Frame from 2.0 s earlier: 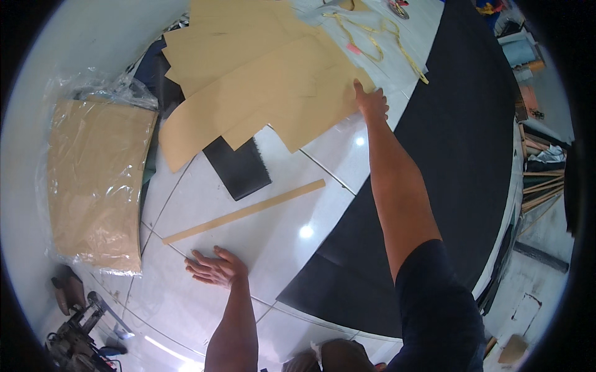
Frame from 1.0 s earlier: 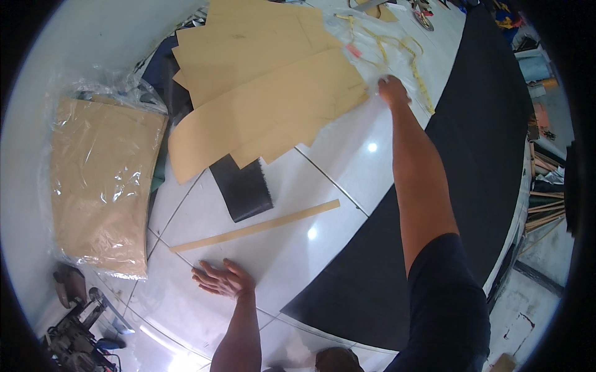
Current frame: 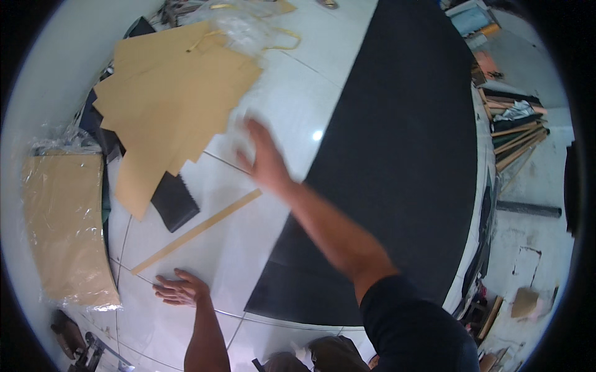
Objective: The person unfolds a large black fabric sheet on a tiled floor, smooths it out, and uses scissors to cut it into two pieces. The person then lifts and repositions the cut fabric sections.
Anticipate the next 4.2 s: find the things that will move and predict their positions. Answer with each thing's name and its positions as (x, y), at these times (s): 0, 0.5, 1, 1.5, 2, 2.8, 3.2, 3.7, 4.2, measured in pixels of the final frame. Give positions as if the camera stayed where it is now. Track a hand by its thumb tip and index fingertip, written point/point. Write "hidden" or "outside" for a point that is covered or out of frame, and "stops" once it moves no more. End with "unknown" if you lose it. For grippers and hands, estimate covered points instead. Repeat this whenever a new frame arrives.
large black fabric sheet: (400, 149) (400, 149) (400, 149) (400, 149) (400, 149) (400, 149) (446, 267) (445, 270) (445, 272)
left hand: (175, 269)/(156, 276) (161, 268)/(151, 261) (241, 363)/(236, 363) (255, 329)/(243, 318) (314, 322)/(308, 313) (354, 321)/(364, 308) (356, 312)/(357, 308) (362, 311)/(364, 308) (363, 312)/(368, 305)
right hand: (240, 154)/(246, 125) (331, 367)/(330, 360) outside/(367, 367) outside (427, 353)/(429, 350) (413, 316)/(417, 309) stops

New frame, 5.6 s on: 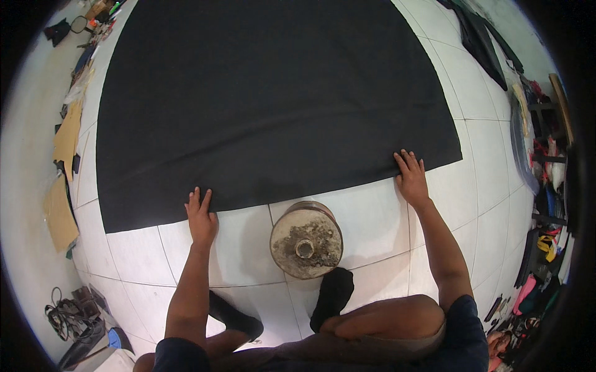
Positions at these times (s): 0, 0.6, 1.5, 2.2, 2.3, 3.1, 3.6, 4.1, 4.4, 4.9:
large black fabric sheet: (265, 79) (262, 90) (254, 51) stops
left hand: (208, 213)/(209, 191) (225, 221)/(218, 205) (231, 203)/(204, 184) (238, 203)/(216, 187) (225, 204)/(204, 192) (209, 210)/(183, 202) (212, 206)/(186, 198) (213, 211)/(185, 198) (208, 212)/(182, 201) (205, 216)/(181, 203)
right hand: (401, 176)/(398, 153) (410, 181)/(408, 156) (435, 148)/(448, 145) (392, 178)/(399, 162) (392, 179)/(399, 162) (388, 179)/(395, 162) (386, 181)/(389, 162) (381, 183)/(386, 166) (381, 187)/(385, 169) (383, 189)/(386, 174)

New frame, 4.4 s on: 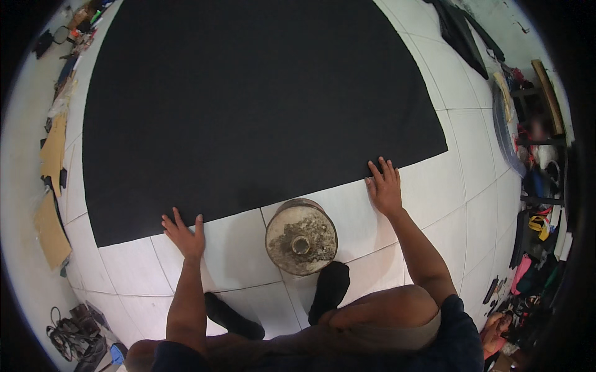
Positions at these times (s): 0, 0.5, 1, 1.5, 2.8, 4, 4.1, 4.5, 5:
rusty round can: (302, 237) (302, 237) (302, 237) (296, 236) (299, 163) stops
left hand: (200, 218)/(173, 209) (197, 223)/(172, 211) (199, 224)/(172, 212) (201, 220)/(172, 209) (197, 217)/(181, 203) (563, 231)/(536, 229) (559, 238)/(533, 240) (514, 92)/(498, 103) unknown
right hand: (369, 181)/(372, 164) (372, 184)/(373, 168) (371, 183)/(374, 168) (314, 247)/(313, 220) (299, 200)/(300, 156) (546, 252)/(542, 254) (553, 229)/(549, 233) (551, 124)/(547, 129) (533, 121)/(537, 128)

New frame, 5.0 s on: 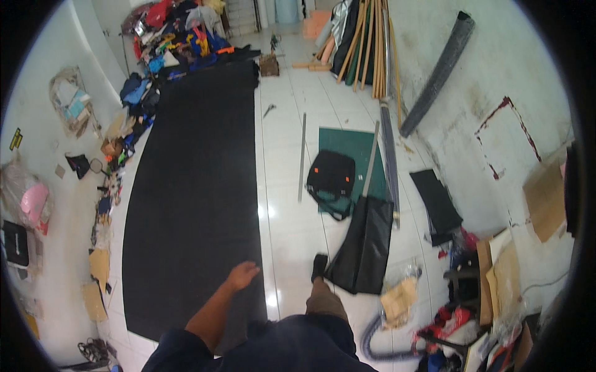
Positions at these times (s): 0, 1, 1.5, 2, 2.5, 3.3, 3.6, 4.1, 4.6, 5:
large black fabric sheet: (196, 200) (196, 200) (196, 200) (196, 200) (196, 200) (225, 143) (226, 144) (224, 143) stops
large black scissors: (269, 110) (269, 110) (269, 110) (269, 110) (267, 109) (268, 108) (266, 113) (260, 117) (261, 118) (256, 119)
left hand: (255, 270)/(251, 267) (239, 138)/(239, 144) (274, 103)/(273, 109) (279, 109)/(280, 113) (260, 125)/(255, 125) (259, 128)/(258, 128) (258, 126)/(255, 126) stops
right hand: (351, 363)/(349, 369) (294, 123)/(294, 122) (276, 85)/(278, 86) (279, 93)/(279, 96) (276, 110)/(273, 109) (281, 108)/(279, 109) (277, 115)/(279, 114) (269, 120)/(274, 122) (270, 122)/(275, 122) (264, 123)/(269, 124)

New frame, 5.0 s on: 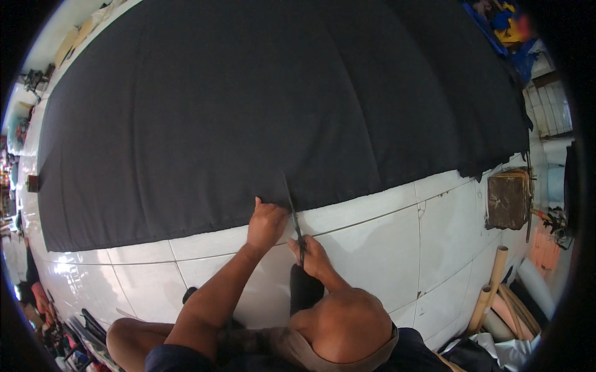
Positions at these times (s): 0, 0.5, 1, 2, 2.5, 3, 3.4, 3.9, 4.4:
large black scissors: (295, 219) (290, 202) (288, 188) (283, 164) (274, 132) (271, 125) (263, 86) (258, 57) (255, 43)
left hand: (285, 215)/(285, 213) (281, 221)/(284, 216) (290, 237)/(283, 214) (302, 243)/(292, 214) (301, 248)/(296, 218) (301, 249)/(297, 220) (299, 249)/(297, 220) stops
right hand: (290, 241)/(298, 251) (284, 226)/(295, 234) (282, 209)/(293, 221) (281, 180)/(287, 199) (267, 149)/(278, 168) (262, 142)/(275, 160) (254, 99)/(265, 116) (250, 65)/(258, 83) (248, 50)/(255, 65)

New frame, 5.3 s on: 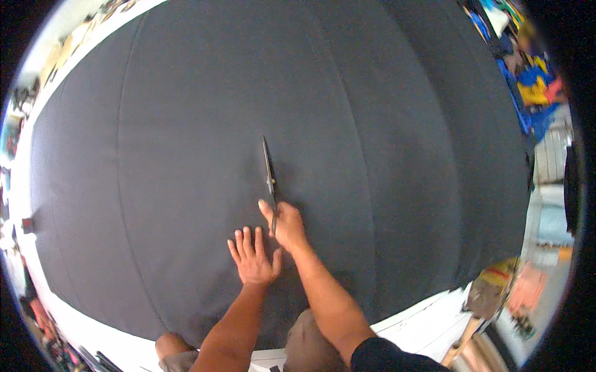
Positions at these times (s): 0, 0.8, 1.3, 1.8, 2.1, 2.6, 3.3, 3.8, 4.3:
large black scissors: (270, 181) (260, 91) (254, 57) (251, 60) (253, 64) (251, 39) (246, 7) outside outside
left hand: (279, 248)/(258, 228) (282, 257)/(261, 239) (282, 259)/(261, 240) (225, 72)/(209, 62) (230, 81)/(214, 69) (233, 97)/(217, 85) (237, 100)/(220, 88) (237, 105)/(220, 92) (240, 106)/(223, 92)
right hand: (262, 200)/(272, 217) (249, 102)/(262, 124) (244, 65)/(254, 85) (239, 68)/(249, 87) (243, 73)/(255, 93) (242, 45)/(251, 62) (239, 9)/(246, 23) outside/(241, 9) outside

